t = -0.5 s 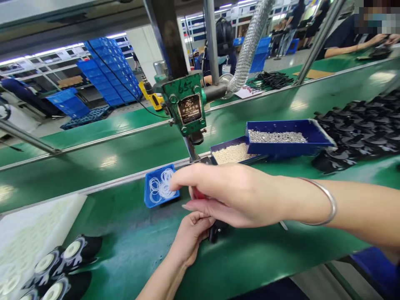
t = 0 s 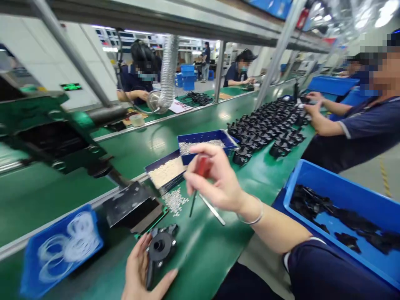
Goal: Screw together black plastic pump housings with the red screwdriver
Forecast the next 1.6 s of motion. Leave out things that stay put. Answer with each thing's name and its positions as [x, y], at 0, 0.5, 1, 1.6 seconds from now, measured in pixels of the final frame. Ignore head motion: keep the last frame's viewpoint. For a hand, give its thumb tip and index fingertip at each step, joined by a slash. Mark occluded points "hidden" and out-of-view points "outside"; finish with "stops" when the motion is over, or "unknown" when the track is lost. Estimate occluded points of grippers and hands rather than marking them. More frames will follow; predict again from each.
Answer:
black plastic pump housing: [161, 248] [157, 258] outside outside
red-handled screwdriver: [201, 173] [214, 192] [209, 197] [206, 205]
left hand: [174, 259]/[151, 235] [170, 266]/[159, 243] outside/[159, 271] [154, 293]/[167, 266]
right hand: [190, 179]/[191, 154] [217, 173]/[218, 163] [212, 182]/[211, 170] [207, 191]/[206, 178]

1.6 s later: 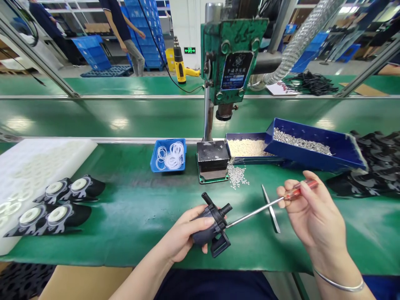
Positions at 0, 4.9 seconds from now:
black plastic pump housing: [210, 227] [199, 298]
red-handled screwdriver: [285, 197] [283, 288]
left hand: [215, 220]/[222, 212] outside/[207, 275]
right hand: [301, 186]/[304, 173] [299, 299]/[271, 279]

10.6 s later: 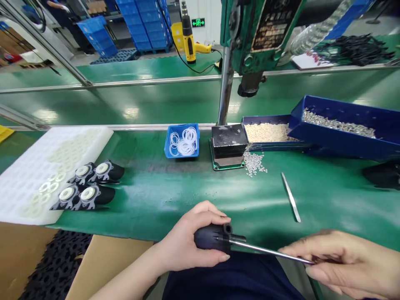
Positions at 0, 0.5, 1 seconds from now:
black plastic pump housing: [214, 238] [219, 241] [210, 214]
left hand: [226, 263]/[229, 223] [236, 281]/[233, 229] [209, 224]/[221, 210]

